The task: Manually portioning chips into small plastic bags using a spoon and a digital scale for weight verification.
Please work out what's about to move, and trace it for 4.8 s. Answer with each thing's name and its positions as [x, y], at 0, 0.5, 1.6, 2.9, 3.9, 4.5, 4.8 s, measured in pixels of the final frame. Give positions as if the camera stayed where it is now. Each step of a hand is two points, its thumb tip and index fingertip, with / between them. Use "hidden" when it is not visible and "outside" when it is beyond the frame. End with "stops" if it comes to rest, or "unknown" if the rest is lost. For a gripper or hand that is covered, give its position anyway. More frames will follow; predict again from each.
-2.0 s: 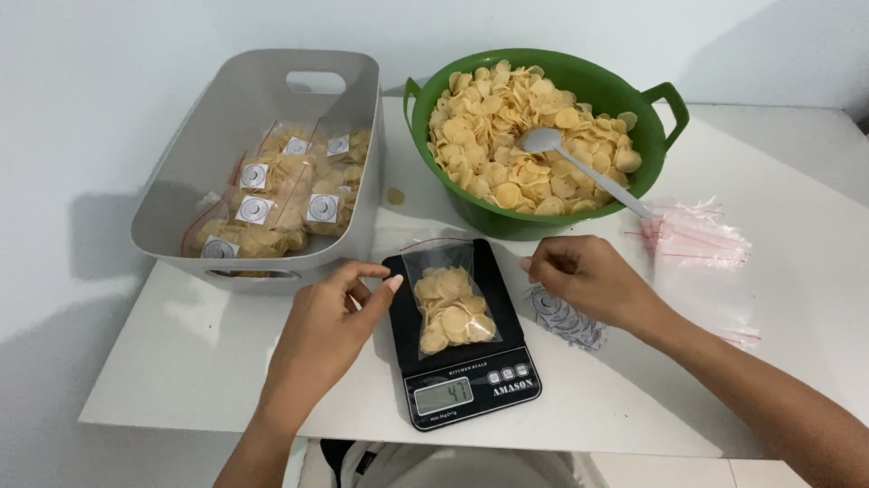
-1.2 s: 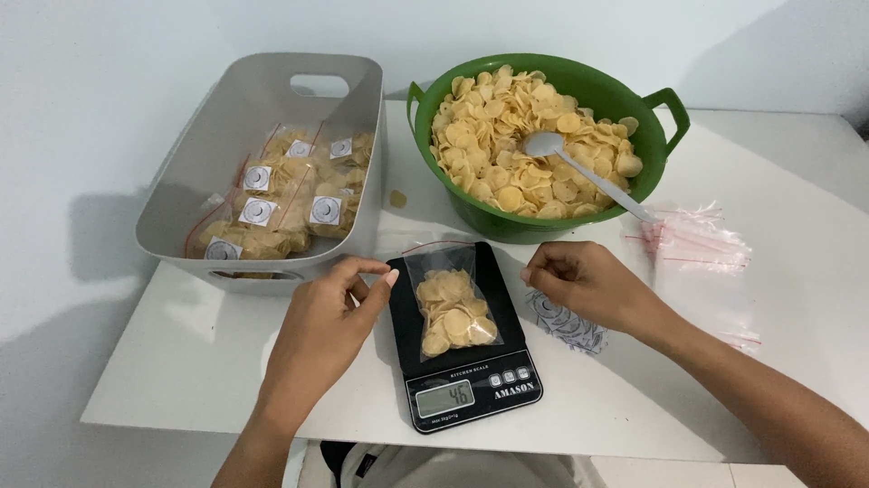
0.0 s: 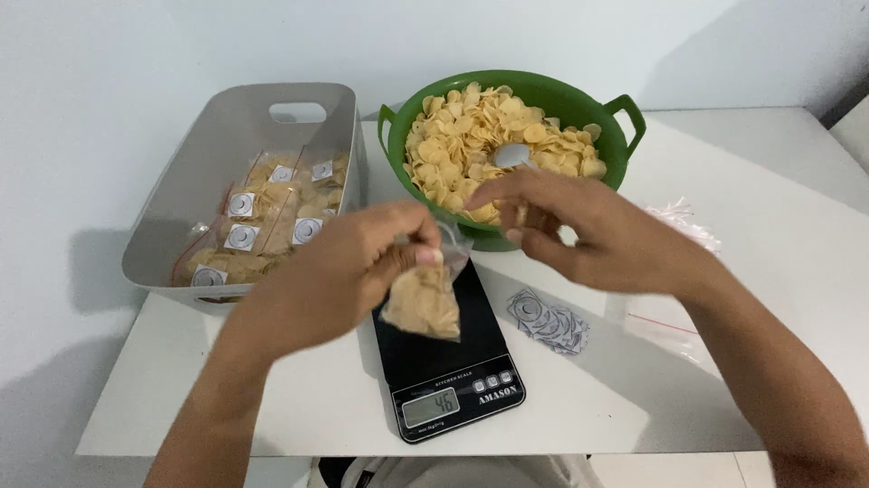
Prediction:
small clear zip bag of chips: [426, 285] [448, 237] [437, 137] [427, 180] [425, 181] [457, 162] [455, 158]
metal spoon: [527, 165] [527, 165] [527, 165] [583, 99] [554, 120] [578, 84] [573, 88]
left hand: [430, 261]/[435, 272] [444, 171]/[440, 195] [453, 189]/[428, 88] [414, 227]/[424, 136] [436, 239]/[415, 154] [456, 206]/[427, 139] [467, 198]/[420, 141]
right hand: [512, 234]/[474, 205] [497, 208]/[491, 205] [567, 155]/[584, 140] [604, 50]/[611, 68] [578, 99]/[574, 112] [610, 59]/[609, 80] [598, 56]/[601, 78]

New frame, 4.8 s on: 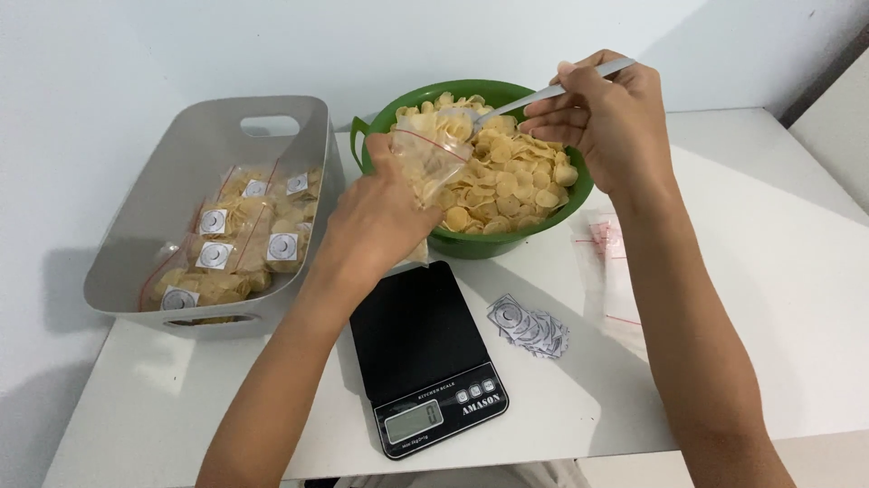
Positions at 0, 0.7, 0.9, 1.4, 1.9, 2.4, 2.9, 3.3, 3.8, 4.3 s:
small clear zip bag of chips: [426, 168] [414, 158] [395, 145] [403, 217] [400, 288] [415, 330] stops
metal spoon: [539, 96] [493, 126] [510, 169] [510, 199] stops
left hand: [441, 207]/[392, 152] [441, 197]/[386, 148] [420, 188]/[352, 126] [447, 275]/[366, 171] [393, 283]/[375, 256] [406, 311]/[390, 303] [357, 292]/[355, 304] [341, 296]/[348, 311] stops
right hand: [562, 65]/[565, 86] [510, 129]/[503, 126] [519, 191]/[520, 191] [496, 280]/[494, 208] [423, 275]/[419, 273] [430, 310]/[420, 306] [465, 288]/[476, 304] [483, 294]/[494, 316] [484, 294]/[493, 312] [480, 291]/[491, 308]

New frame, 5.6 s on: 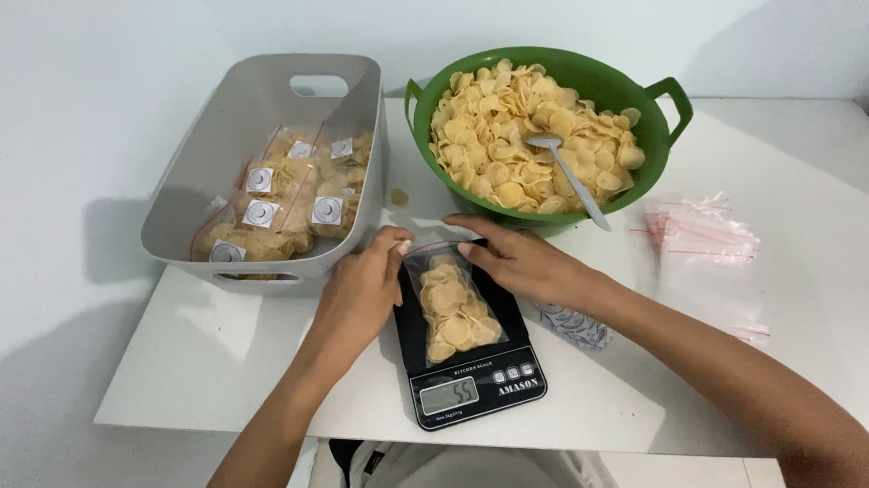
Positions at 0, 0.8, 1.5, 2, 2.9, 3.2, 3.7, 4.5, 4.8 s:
small clear zip bag of chips: [455, 306] [484, 177] [515, 99] [469, 87] [475, 110] [474, 112] [476, 117] [488, 118] [494, 121]
metal spoon: [570, 176] [570, 176] [570, 176] [576, 168] [577, 82] [593, 97] [582, 110] [603, 68] [634, 37]
left hand: [397, 248]/[409, 243] [440, 62]/[446, 90] [517, 177]/[486, 60] [511, 151]/[467, 74] [492, 175]/[450, 105] [491, 170]/[451, 106] [496, 178]/[449, 114] [493, 171]/[456, 123] [503, 163]/[450, 120]
right hand: [464, 241]/[446, 223] [531, 98]/[533, 117] [544, 59]/[540, 64] [584, 238]/[607, 194] [602, 52]/[589, 59] [632, 64]/[609, 82] [629, 81]/[605, 97] [673, 50]/[647, 58] [726, 11]/[682, 24]

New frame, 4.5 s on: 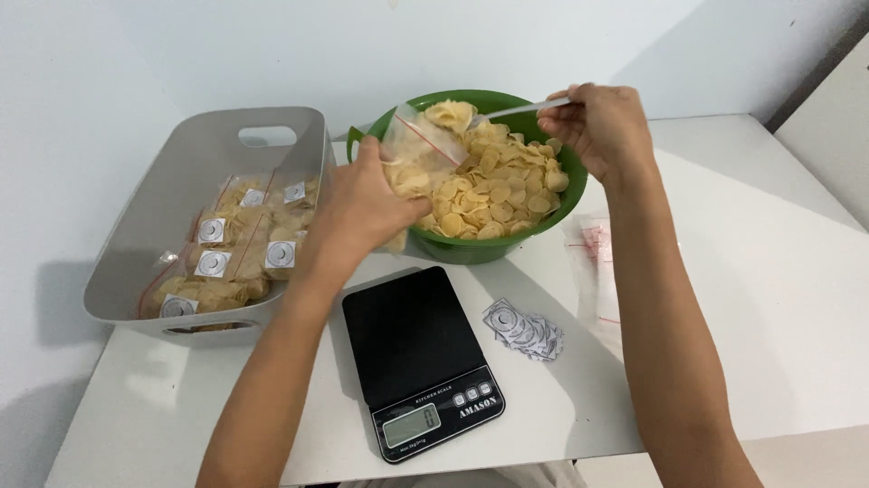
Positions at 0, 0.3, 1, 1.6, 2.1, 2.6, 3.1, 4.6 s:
small clear zip bag of chips: [415, 163] [422, 165] [410, 151] [363, 150] [399, 267] [402, 316] [409, 332] [403, 333]
metal spoon: [519, 110] [533, 86] [502, 53] [498, 192] [507, 198] stops
left hand: [428, 209]/[391, 168] [437, 201]/[386, 166] [436, 180]/[385, 154] [388, 197]/[350, 128] [431, 314]/[376, 235] [392, 325]/[379, 281] [401, 330]/[385, 304] [333, 321]/[342, 321]
right hand: [573, 93]/[553, 101] [599, 64]/[567, 76] [582, 28]/[555, 35] [528, 240]/[517, 203] [443, 331]/[438, 248] [431, 341]/[416, 290] [428, 346]/[423, 306] [481, 302]/[479, 312]

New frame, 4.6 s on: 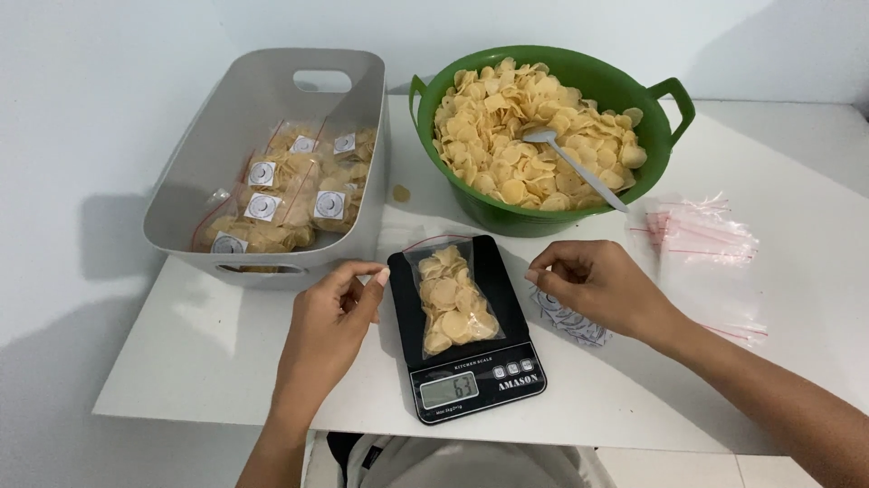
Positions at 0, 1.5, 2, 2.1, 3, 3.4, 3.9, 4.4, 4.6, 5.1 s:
small clear zip bag of chips: [452, 298] [505, 197] [591, 88] [589, 94] [553, 95] [554, 97] [622, 48] [513, 148] [475, 200] [445, 242]
left hand: [383, 277]/[389, 278] [517, 94]/[492, 145] [517, 11]/[511, 33] [503, 1]/[497, 32] [489, 9]/[484, 65] [495, 11]/[489, 66] [481, 2]/[475, 59] [514, 221]/[486, 189] [469, 251]/[444, 214] [447, 276]/[428, 247]
right hand: [535, 276]/[531, 286] [581, 153]/[574, 132] [555, 127]/[568, 122] [572, 120]/[582, 79] [553, 56]/[552, 66] [548, 52]/[540, 65] [623, 41]/[621, 14] [489, 171]/[483, 123] [464, 261]/[464, 198] [478, 277]/[474, 252]

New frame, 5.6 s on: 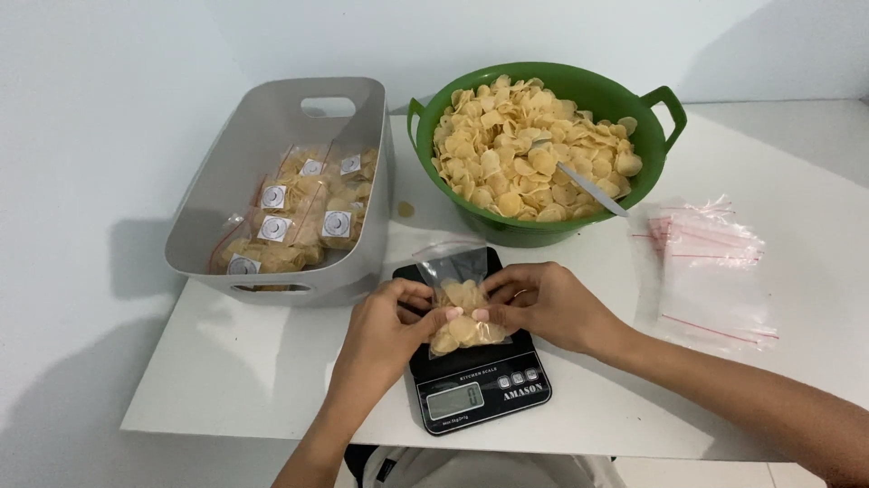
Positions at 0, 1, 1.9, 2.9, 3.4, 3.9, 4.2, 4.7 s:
small clear zip bag of chips: [462, 304] [455, 309] [459, 313] [472, 211] [500, 122] [413, 89] [432, 108] [443, 119]
metal spoon: [581, 182] [581, 182] [581, 182] [581, 182] [581, 182] [578, 174] [565, 117] [615, 88]
left hand: [458, 309]/[435, 299] [372, 284]/[378, 293] [440, 248]/[443, 237] [446, 119]/[455, 136] [514, 173]/[473, 58] [444, 104]/[428, 61] [476, 93]/[415, 30] [487, 109]/[463, 101]
right hand: [476, 317]/[480, 300] [537, 267]/[538, 284] [483, 260]/[477, 246] [507, 173]/[511, 175] [520, 101]/[550, 73] [595, 205]/[610, 186] [586, 114]/[578, 123] [650, 30]/[635, 66]

